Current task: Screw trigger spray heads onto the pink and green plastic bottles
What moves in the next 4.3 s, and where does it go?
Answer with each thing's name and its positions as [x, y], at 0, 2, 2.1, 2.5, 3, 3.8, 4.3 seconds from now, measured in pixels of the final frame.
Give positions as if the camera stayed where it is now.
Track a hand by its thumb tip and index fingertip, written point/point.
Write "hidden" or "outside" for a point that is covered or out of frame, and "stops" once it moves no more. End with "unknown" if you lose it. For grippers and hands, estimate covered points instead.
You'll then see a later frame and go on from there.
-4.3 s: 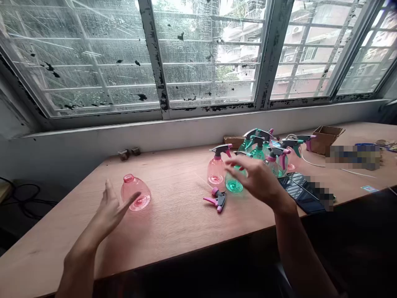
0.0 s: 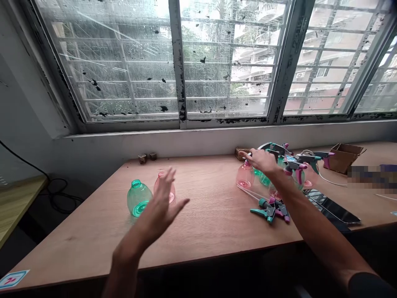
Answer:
pink plastic bottle: [245, 176] hidden [183, 251] [158, 202] [162, 189] [165, 192] [165, 192]
pink plastic bottle: [292, 180] [292, 180] [292, 180] [292, 180] [284, 184] [236, 217] [196, 244]
pink and grey spray head: [249, 156] hidden hidden [260, 196] [258, 195] [258, 195] hidden
pink and grey spray head: [296, 167] [296, 167] [296, 167] [296, 167] [293, 165] [256, 278] [263, 199]

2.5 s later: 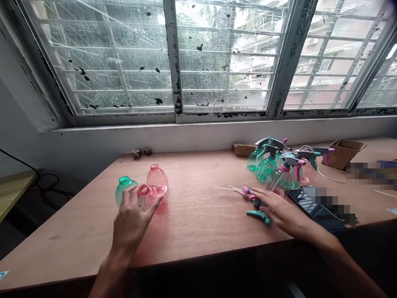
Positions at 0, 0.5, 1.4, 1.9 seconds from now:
pink plastic bottle: [148, 201] [152, 187] [152, 191] [152, 191]
pink plastic bottle: [281, 181] [281, 183] [226, 220] [182, 249]
pink and grey spray head: [293, 163] [291, 162] [244, 293] [258, 198]
left hand: [159, 196]/[147, 187] [164, 184]/[151, 168] unknown
right hand: [264, 202]/[252, 191] [278, 156]/[292, 167] outside [270, 210]/[257, 198]

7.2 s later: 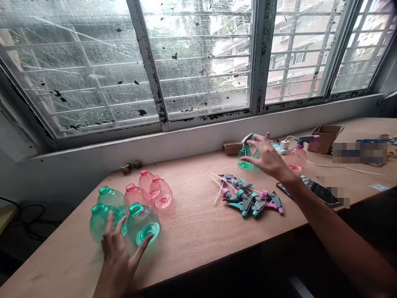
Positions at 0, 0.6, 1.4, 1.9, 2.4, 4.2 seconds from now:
green plastic bottle: [144, 225] [132, 225] stops
green plastic bottle: [245, 157] [242, 161] [200, 200] [217, 232] [200, 241] [174, 204]
teal and grey spray head: [247, 139] [244, 144] [220, 171] [235, 173] [255, 203] [243, 183]
left hand: [147, 234]/[127, 213] [186, 232]/[181, 209] [205, 210]/[192, 186] [220, 259]/[218, 216] [170, 216]/[211, 227] [182, 204]/[173, 182]
right hand: [242, 158]/[246, 144] [234, 146]/[236, 142] [218, 169]/[214, 166] [237, 173]/[236, 155] unknown

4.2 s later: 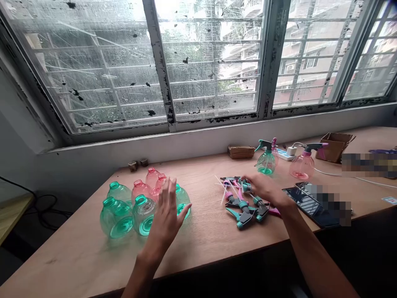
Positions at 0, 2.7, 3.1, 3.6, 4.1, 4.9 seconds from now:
green plastic bottle: [181, 202] [166, 183] stops
green plastic bottle: [266, 163] [181, 210] [174, 203] [166, 202] stops
pink plastic bottle: [302, 166] [302, 166] [302, 166] [304, 168] [205, 221] [194, 260]
teal and grey spray head: [265, 146] [244, 190] hidden hidden hidden hidden
pink and grey spray head: [315, 147] [315, 147] [315, 147] [321, 148] [220, 211] [224, 184]
left hand: [187, 203]/[180, 181] [187, 219]/[175, 193] [177, 209]/[165, 184] [181, 195]/[158, 171] [221, 231]/[212, 198] [184, 238]/[215, 225]
right hand: [247, 179]/[239, 177] [242, 195]/[232, 187] [287, 143]/[293, 137] [308, 144]/[313, 148] [221, 191]/[228, 202] [273, 253]/[263, 239]

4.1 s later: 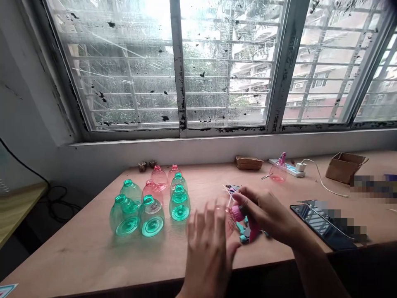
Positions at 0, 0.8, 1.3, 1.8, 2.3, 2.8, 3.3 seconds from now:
pink plastic bottle: [222, 222] [212, 256] [220, 228] [201, 245] [190, 220] [192, 203] [192, 204]
pink plastic bottle: [278, 173] [278, 173] [278, 173] [278, 173] [278, 173] [278, 173] [256, 165]
pink and grey spray head: [242, 212] [245, 188] [246, 194] [304, 204] [257, 201] hidden hidden
pink and grey spray head: [282, 159] [282, 159] [282, 159] [282, 159] [282, 159] [282, 159] [269, 154]
left hand: [232, 237]/[226, 202] [207, 233]/[229, 228] [230, 249]/[221, 208] [199, 253]/[209, 223] [191, 226]/[194, 206] [189, 206]/[188, 181] [206, 211]/[205, 186]
right hand: [235, 196]/[241, 208] [290, 258]/[279, 245] [237, 197]/[231, 182] [306, 214]/[298, 207] [251, 212]/[244, 199] [273, 159]/[281, 150] [269, 147]/[271, 145]

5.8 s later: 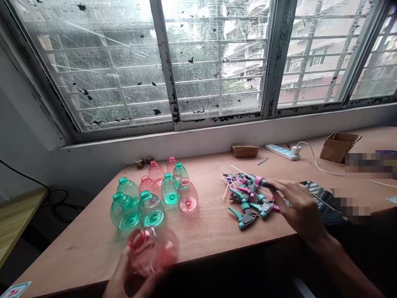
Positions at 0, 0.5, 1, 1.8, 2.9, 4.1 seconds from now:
pink plastic bottle: [187, 196] [187, 196] [187, 196] [187, 196] [187, 196] [193, 211]
pink and grey spray head: [268, 184] [251, 186] hidden hidden hidden hidden
right hand: [274, 193]/[266, 181] [248, 196]/[243, 187] [233, 217]/[227, 201] [225, 244]/[213, 234] [230, 233]/[221, 231] [254, 195]/[250, 184]

